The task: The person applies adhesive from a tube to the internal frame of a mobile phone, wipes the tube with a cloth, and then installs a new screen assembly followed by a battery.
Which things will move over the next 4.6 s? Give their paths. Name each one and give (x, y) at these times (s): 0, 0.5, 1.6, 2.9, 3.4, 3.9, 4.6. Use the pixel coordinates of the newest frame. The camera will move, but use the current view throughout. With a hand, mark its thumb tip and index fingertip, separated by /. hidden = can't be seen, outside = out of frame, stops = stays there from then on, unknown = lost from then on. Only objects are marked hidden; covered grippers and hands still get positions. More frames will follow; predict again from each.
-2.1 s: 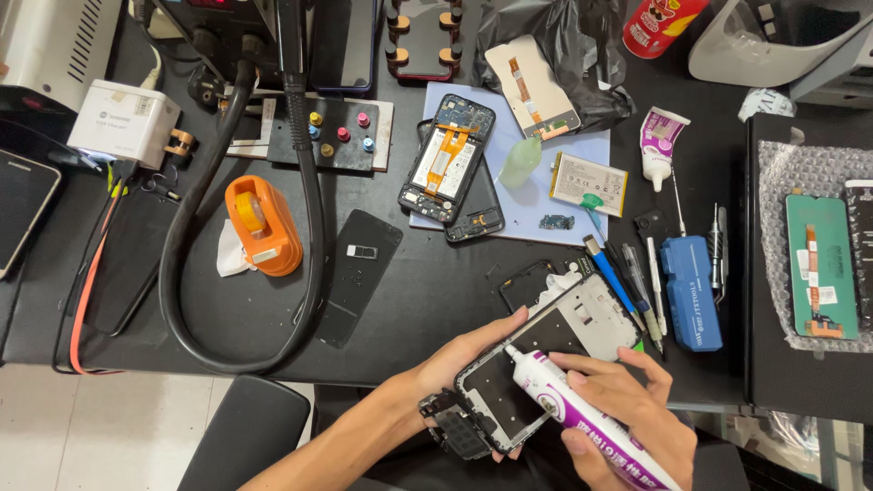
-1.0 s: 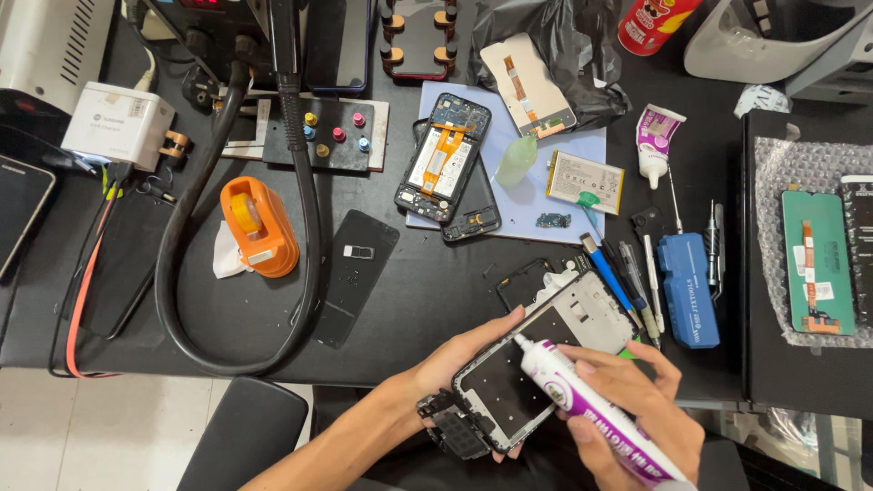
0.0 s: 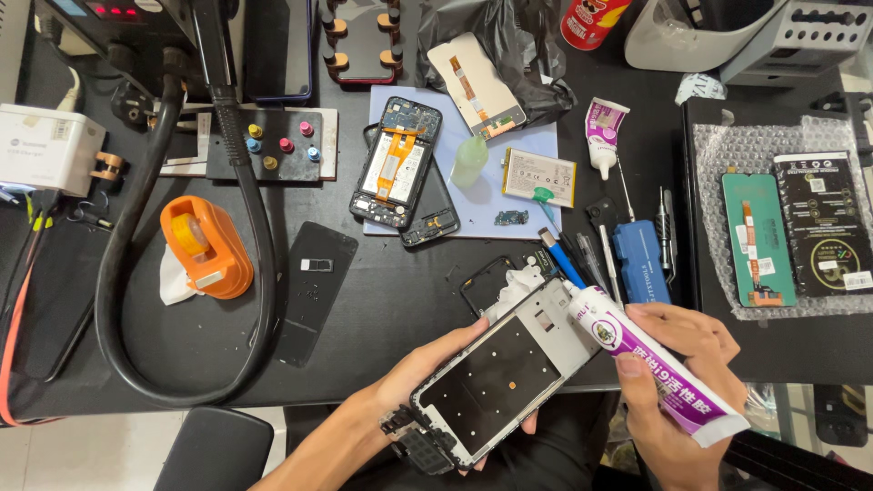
white and purple glue tube: (652, 363) (651, 361) (649, 364) (626, 372) (629, 373) (629, 376) (580, 401)
silver and black phone frame: (501, 372) (502, 374) (502, 374) (501, 374) (501, 376) (488, 369) (484, 379)
left hand: (481, 314)/(547, 361) (482, 316)/(548, 363) (481, 317)/(546, 367) (480, 316)/(548, 360) (482, 319)/(549, 364) (470, 316)/(535, 369) (468, 331)/(527, 378)
right hand: (619, 348)/(639, 323) (613, 348)/(635, 323) (612, 348)/(634, 325) (593, 362)/(626, 335) (595, 365)/(624, 335) (604, 368)/(627, 334) (552, 394)/(586, 365)

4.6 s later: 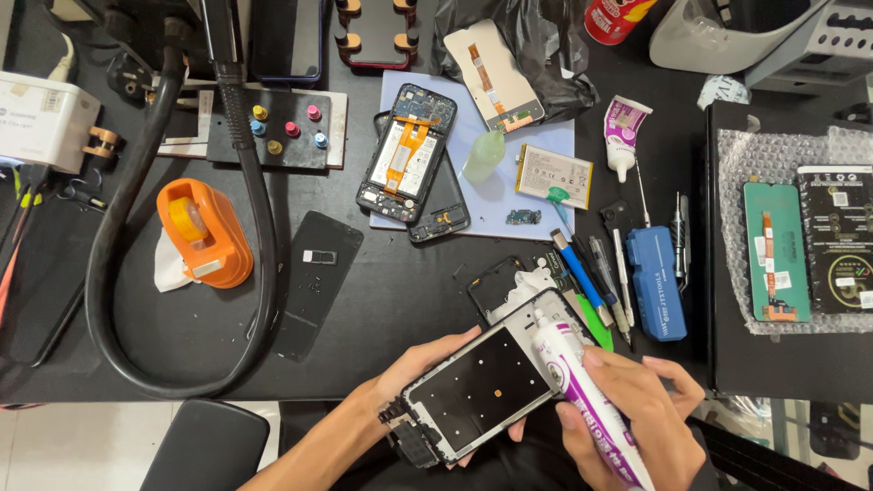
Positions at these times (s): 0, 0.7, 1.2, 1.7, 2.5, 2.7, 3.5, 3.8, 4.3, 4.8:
white and purple glue tube: (589, 406) (585, 404) (585, 406) (583, 406) (581, 408) (581, 408) (577, 409) (575, 409) (582, 404) (571, 410)
right hand: (561, 398)/(597, 371) (561, 395)/(598, 372) (561, 399)/(595, 370) (558, 400)/(593, 372) (556, 402)/(587, 378) (554, 404)/(585, 380) (550, 404)/(579, 379) (549, 404)/(577, 379) (557, 398)/(587, 375) (547, 406)/(576, 378)

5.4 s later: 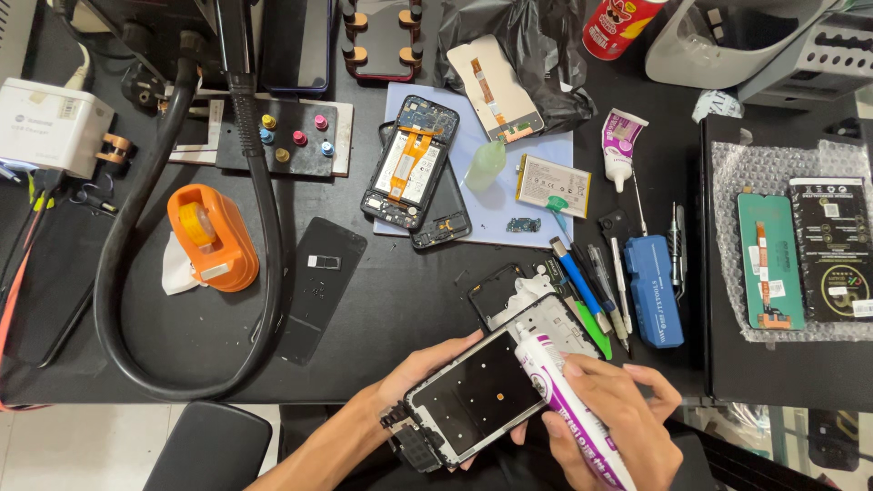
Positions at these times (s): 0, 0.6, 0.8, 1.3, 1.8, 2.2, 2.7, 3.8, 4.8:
white and purple glue tube: (572, 412) (576, 410) (596, 411) (525, 434) (528, 426) (529, 426) (532, 424) (542, 419) (550, 415)
left hand: (475, 331)/(533, 384) (476, 329)/(535, 368) (472, 324)/(533, 364) (474, 326)/(514, 379) (478, 324)/(510, 396) (476, 326)/(513, 383) (476, 328)/(511, 392) (474, 329)/(518, 371) (473, 326)/(519, 364)
right hand: (546, 410)/(574, 379) (551, 406)/(578, 386) (572, 417)/(613, 379) (499, 442)/(521, 400) (503, 432)/(526, 396) (506, 432)/(527, 395) (507, 432)/(527, 396) (515, 421)/(539, 391) (526, 417)/(544, 387)

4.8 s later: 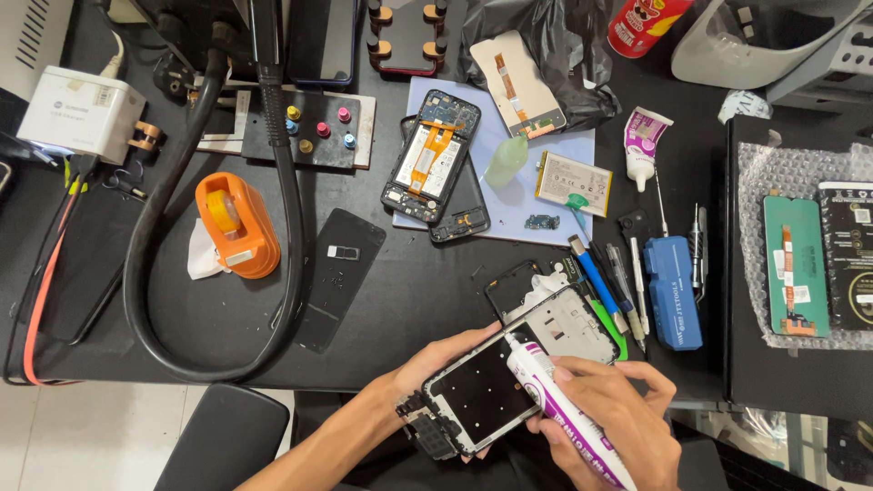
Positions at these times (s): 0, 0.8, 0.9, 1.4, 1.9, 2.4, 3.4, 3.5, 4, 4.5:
white and purple glue tube: (567, 415) (575, 413) (570, 415) (576, 413) (581, 410) (590, 406) (584, 407) (579, 409) (596, 415) (762, 367)
right hand: (542, 416)/(562, 387) (549, 409)/(570, 384) (547, 418)/(569, 390) (549, 411)/(574, 384) (553, 410)/(578, 383) (562, 399)/(590, 380) (558, 405)/(583, 380) (553, 404)/(576, 382) (567, 420)/(597, 382) (811, 389)/(737, 348)

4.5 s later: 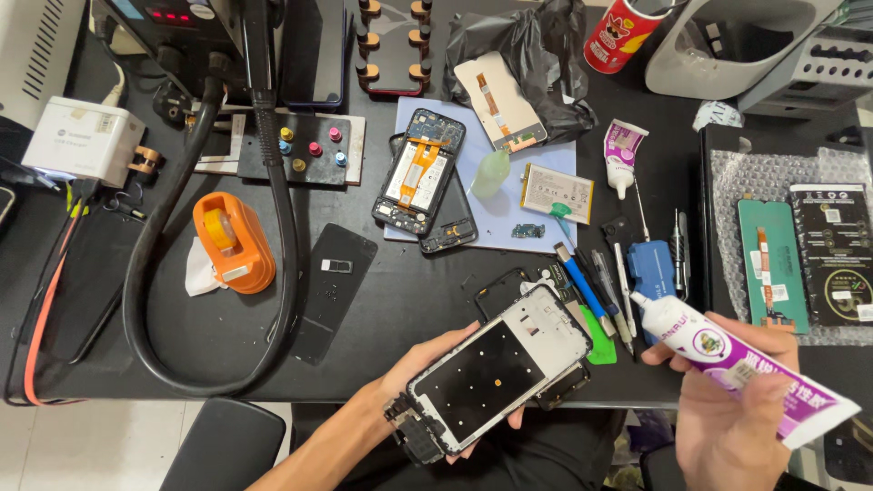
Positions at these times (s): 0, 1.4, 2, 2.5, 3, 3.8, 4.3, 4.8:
white and purple glue tube: (739, 364) (601, 308) (644, 307) (627, 309) (614, 310) (577, 262) (452, 213) (467, 229)
silver and black phone frame: (494, 371) (454, 319) (440, 302) (443, 332) (426, 330) (449, 338) stops
crumpled white wiping tissue: (532, 286) (532, 286) (532, 286) (532, 286) (532, 286) (539, 289) (543, 291) (577, 231)
left hand: (475, 323)/(538, 367) (427, 277)/(480, 317) (412, 259)/(473, 288) (402, 302)/(445, 309) (399, 338)/(388, 308) (583, 321)/(578, 242) (453, 238)/(462, 199) (474, 250)/(473, 218)
right hand: (783, 383)/(717, 348) (589, 321)/(608, 288) (630, 322)/(674, 278) (617, 331)/(659, 279) (604, 335)/(647, 275) (566, 292)/(590, 242) (559, 292)/(566, 290) (571, 283)/(584, 241)

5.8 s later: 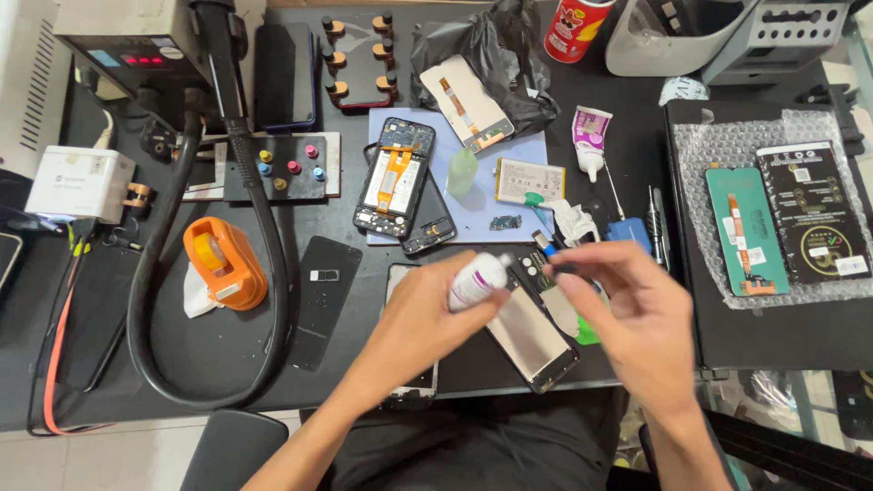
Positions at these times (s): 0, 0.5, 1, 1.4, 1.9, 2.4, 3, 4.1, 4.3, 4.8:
white and purple glue tube: (472, 285) (490, 315) (479, 294) (487, 289) (482, 286) (486, 292) (489, 293) (497, 296) stops
crumpled white wiping tissue: (574, 221) (574, 221) (574, 221) (574, 221) (576, 218) (549, 236) (527, 262) (538, 266) (539, 266) (534, 272)
small black glue tube cap: (563, 269) (586, 291) (562, 270) (519, 271) (511, 266) (519, 273) hidden hidden hidden hidden
left hand: (501, 301)/(488, 290) (512, 332)/(491, 319) (519, 307)/(503, 300) (521, 301)/(508, 281) (502, 294)/(481, 287) (497, 302)/(477, 292) (491, 306)/(474, 290) (496, 310)/(484, 285) stops
right hand: (565, 285)/(567, 256) (590, 303)/(590, 284) (567, 277)/(564, 261) (529, 294)/(524, 285) (594, 220)/(596, 211) (573, 241)/(565, 241) (542, 283)/(528, 272) (546, 295)/(549, 253) (545, 293)/(548, 255) (545, 295)/(538, 275)

